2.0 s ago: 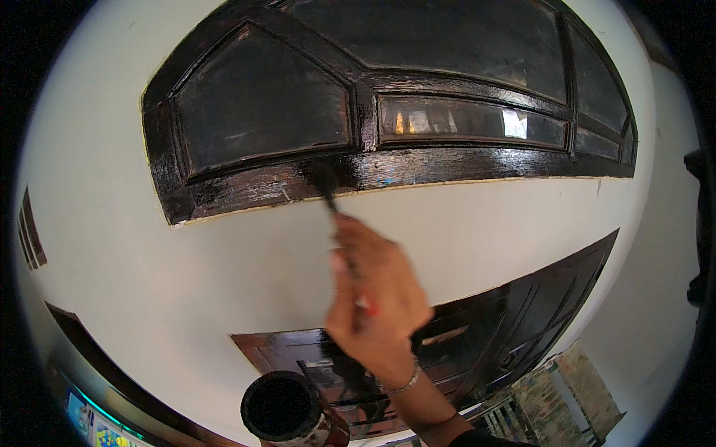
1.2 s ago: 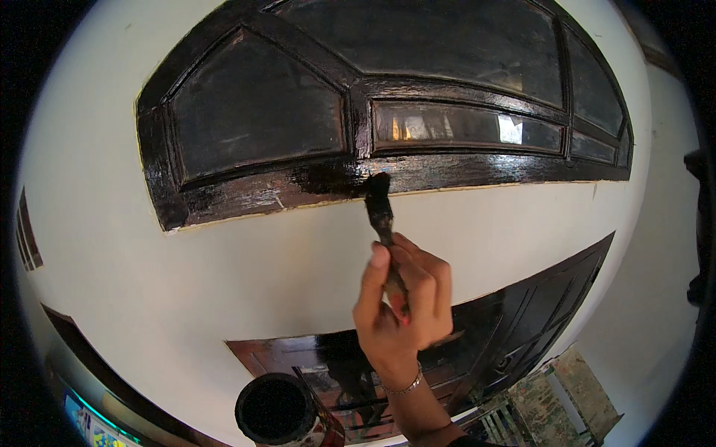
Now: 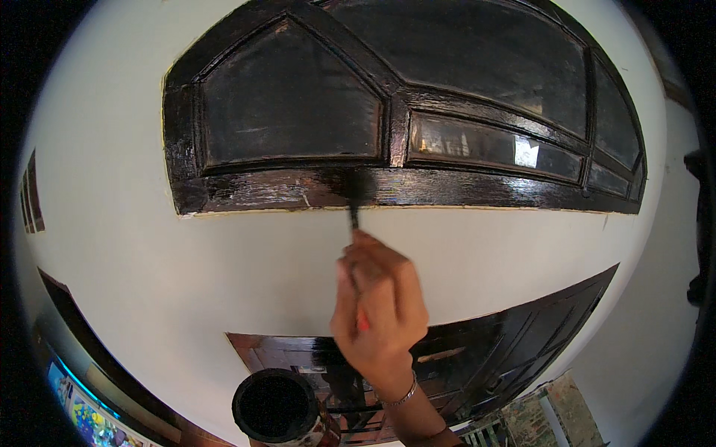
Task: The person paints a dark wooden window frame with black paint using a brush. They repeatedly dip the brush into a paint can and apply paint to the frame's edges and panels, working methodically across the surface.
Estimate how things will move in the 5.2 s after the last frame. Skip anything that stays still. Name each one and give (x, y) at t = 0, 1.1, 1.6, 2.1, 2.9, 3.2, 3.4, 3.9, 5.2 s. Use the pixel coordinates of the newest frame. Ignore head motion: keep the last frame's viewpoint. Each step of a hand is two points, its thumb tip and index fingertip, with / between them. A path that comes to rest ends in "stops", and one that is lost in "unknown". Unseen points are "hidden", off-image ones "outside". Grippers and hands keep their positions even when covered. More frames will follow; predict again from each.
paintbrush with red-tipped handle: (357, 244) (507, 228) (456, 238) (344, 244) (332, 384) (311, 396) (313, 396) (342, 353) (327, 278)
can of black paint: (283, 413) (283, 410) (288, 410) (287, 413) (306, 389) (313, 399) (311, 397) (292, 378) (261, 309)
left hand: (324, 446)/(284, 411) (323, 442)/(280, 407) (326, 444)/(284, 408) (326, 444)/(283, 409) (332, 412)/(267, 372) (338, 412)/(275, 377) (337, 410)/(273, 375) (335, 408)/(262, 370) (305, 348)/(220, 306)
right hand: (368, 265)/(369, 257) (515, 239)/(516, 235) (449, 253)/(458, 238) (350, 266)/(350, 259) (334, 393)/(336, 373) (320, 405)/(311, 391) (320, 410)/(313, 391) (355, 339)/(372, 331) (338, 279)/(353, 265)

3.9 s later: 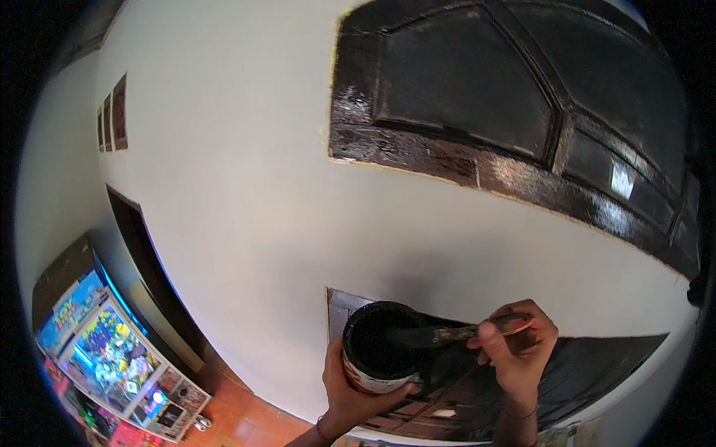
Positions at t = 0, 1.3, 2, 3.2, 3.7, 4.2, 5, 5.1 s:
paintbrush with red-tipped handle: (459, 333) (493, 255) (508, 184) (496, 211) (552, 234) (483, 224) (493, 237) (529, 234)
can of black paint: (383, 348) (395, 272) (396, 248) (319, 330) (317, 331) (299, 337) (311, 337) (309, 339)
left hand: (411, 387)/(354, 333) (426, 321)/(347, 259) (433, 295)/(352, 237) (363, 377)/(280, 323) (359, 378)/(276, 323) (339, 380)/(251, 331) (348, 383)/(268, 332) (345, 382)/(267, 333)
right hand: (479, 322)/(492, 318) (507, 259)/(518, 250) (501, 169)/(509, 170) (493, 214)/(505, 213) (550, 234)/(555, 235) (470, 222)/(483, 208) (503, 256)/(511, 239) (530, 265)/(540, 238)

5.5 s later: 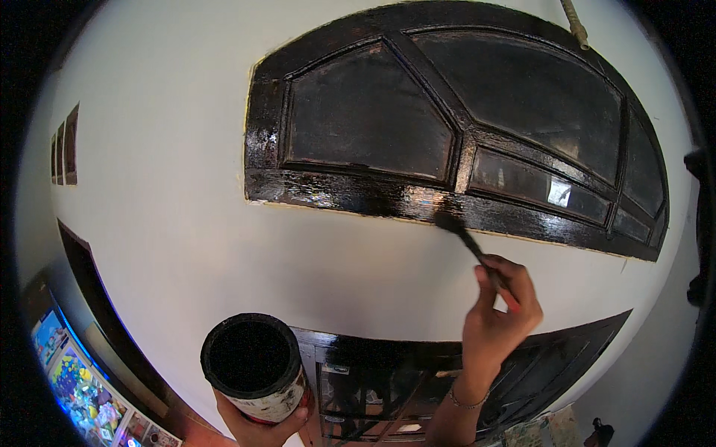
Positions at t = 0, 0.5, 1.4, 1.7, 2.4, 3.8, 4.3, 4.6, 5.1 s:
paintbrush with red-tipped handle: (480, 258) (428, 253) (343, 239) (370, 242) (299, 228) (287, 230) (285, 216) (293, 215) (291, 208)
can of black paint: (256, 369) (266, 365) (225, 365) (224, 367) (230, 365) (208, 376) stops
left hand: (295, 409)/(217, 365) (304, 409)/(227, 360) (269, 402)/(188, 368) (268, 405)/(188, 372) (279, 406)/(200, 367) (261, 412)/(178, 379) stops
right hand: (475, 277)/(483, 259) (442, 263)/(450, 253) (343, 260)/(343, 241) (360, 249)/(365, 241) (307, 243)/(302, 226) (270, 227)/(272, 216) (280, 214)/(290, 208) (285, 206)/(295, 203) (281, 195)/(289, 200)

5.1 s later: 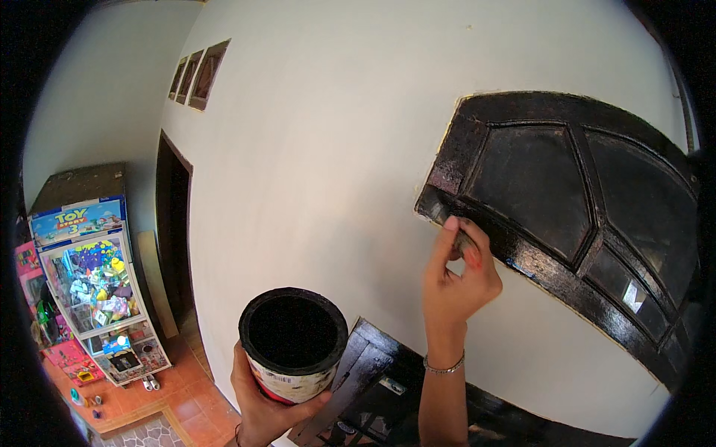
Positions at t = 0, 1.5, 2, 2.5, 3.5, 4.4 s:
paintbrush with red-tipped handle: (459, 236) (462, 236) (479, 211) (496, 232) (518, 318) hidden
can of black paint: (293, 344) (300, 347) (305, 347) (319, 347) (356, 373) outside
left hand: (329, 398)/(257, 332) (334, 402)/(263, 336) (336, 399)/(262, 331) (347, 395)/(304, 335) (373, 420)/(346, 365) outside
right hand: (456, 221)/(458, 228) (455, 227)/(464, 224) (470, 205)/(480, 204) (489, 212)/(498, 212) (515, 318)/(519, 314) outside

